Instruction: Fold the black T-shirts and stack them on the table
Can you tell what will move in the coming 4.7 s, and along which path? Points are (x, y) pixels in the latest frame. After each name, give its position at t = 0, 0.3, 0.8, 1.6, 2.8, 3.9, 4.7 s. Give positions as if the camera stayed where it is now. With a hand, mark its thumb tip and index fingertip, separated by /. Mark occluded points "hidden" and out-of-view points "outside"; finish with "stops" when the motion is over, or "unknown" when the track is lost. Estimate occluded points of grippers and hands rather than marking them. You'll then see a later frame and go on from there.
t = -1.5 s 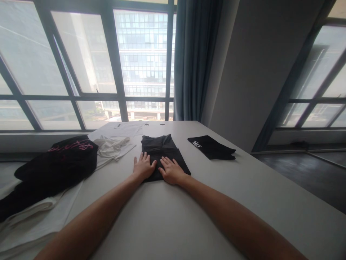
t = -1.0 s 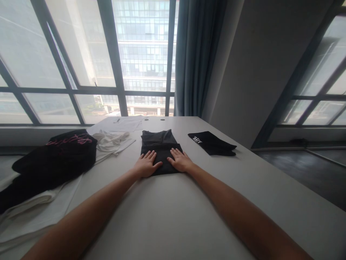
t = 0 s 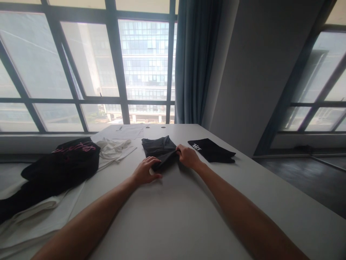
plain black folded T-shirt: (161, 153) (164, 154) (168, 172) (159, 168) (159, 169) (157, 167) (175, 164)
left hand: (161, 174)/(161, 164) (153, 163)/(155, 163) (140, 175)/(143, 167) (141, 156)/(140, 156) (152, 160)/(146, 155) (144, 162)/(141, 157) (145, 159)/(146, 159)
right hand: (178, 153)/(176, 151) (176, 158)/(178, 155) (187, 157)/(186, 155) (174, 151)/(172, 148) (168, 159)/(175, 153) (169, 160)/(177, 153) (184, 152)/(184, 147)

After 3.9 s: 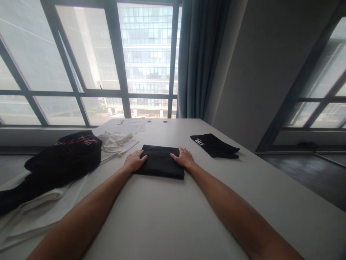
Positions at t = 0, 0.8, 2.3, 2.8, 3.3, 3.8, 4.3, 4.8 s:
plain black folded T-shirt: (160, 161) (177, 158) hidden (218, 143) stops
left hand: (146, 156)/(143, 151) (147, 153)/(148, 153) (150, 158)/(151, 158) (150, 158)/(151, 158) (151, 159)/(151, 157) (151, 159)/(151, 158) (104, 151)/(100, 146) (109, 139)/(114, 137)
right hand: (171, 154)/(179, 147) (187, 147)/(187, 141) unknown

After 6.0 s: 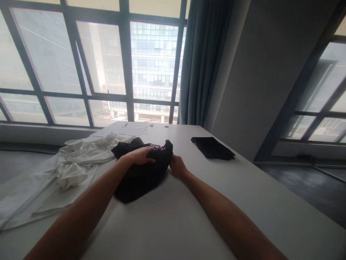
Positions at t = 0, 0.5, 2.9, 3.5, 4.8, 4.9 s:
black T-shirt with pink lettering: (143, 171) (164, 165) hidden (157, 151) (163, 161) (163, 160)
left hand: (154, 163)/(157, 151) (140, 170)/(143, 158) unknown

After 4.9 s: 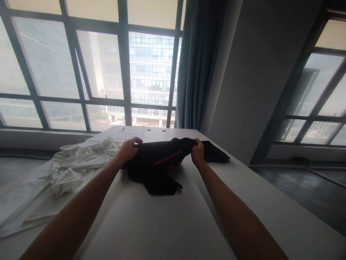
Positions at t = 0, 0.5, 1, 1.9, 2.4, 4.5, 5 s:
black T-shirt with pink lettering: (159, 164) (162, 145) (162, 123) (174, 171) (174, 172) (160, 172) (163, 174)
left hand: (138, 149)/(142, 145) (122, 133)/(123, 132) unknown
right hand: (191, 144)/(193, 143) (206, 126)/(204, 124) (215, 99)/(209, 100) (189, 159)/(190, 150) (181, 172)/(179, 166) (170, 163)/(170, 161) (189, 150)/(192, 147)

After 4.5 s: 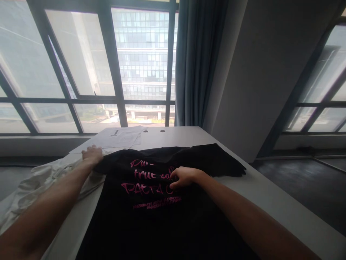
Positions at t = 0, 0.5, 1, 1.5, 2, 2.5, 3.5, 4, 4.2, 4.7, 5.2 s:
black T-shirt with pink lettering: (159, 196) (163, 197) (163, 202) (159, 203) (157, 201) (158, 202) (159, 196) (159, 197) (161, 199) (161, 203) (162, 210)
left hand: (110, 152)/(103, 152) (150, 231)/(155, 191) outside/(153, 221) (140, 156)/(142, 152) (134, 147)/(135, 146) (131, 153)/(127, 155) (107, 158)/(104, 158) (119, 159)/(116, 155) (125, 182)/(121, 179) (107, 257)/(107, 246) outside/(103, 257)
right hand: (171, 189)/(171, 181) (194, 159)/(197, 154) (214, 154)/(212, 151) (177, 154)/(177, 149) (183, 146)/(182, 144) (183, 151)/(185, 152) (207, 158)/(213, 159) (209, 152)/(210, 151) (206, 180)/(209, 181) (230, 219)/(234, 210) (246, 246)/(255, 238)

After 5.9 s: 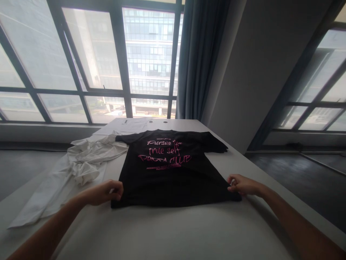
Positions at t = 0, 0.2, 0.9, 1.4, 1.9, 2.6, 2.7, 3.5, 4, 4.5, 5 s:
black T-shirt with pink lettering: (168, 165) (169, 165) (167, 168) (166, 167) (171, 167) (170, 169) (171, 169) (177, 169) (178, 168) (179, 167) (180, 166)
left hand: (123, 199)/(118, 200) (118, 204)/(113, 204) (127, 144)/(126, 140) (133, 131)/(129, 133) unknown
right hand: (223, 191)/(229, 185) (230, 199)/(234, 190) (184, 156)/(184, 155) (182, 154)/(183, 156) (183, 154)/(183, 155) (182, 154)/(183, 155) (180, 154)/(180, 155) (155, 150)/(157, 152) (156, 163)/(163, 163) (163, 167)/(168, 172) (165, 170)/(164, 170)

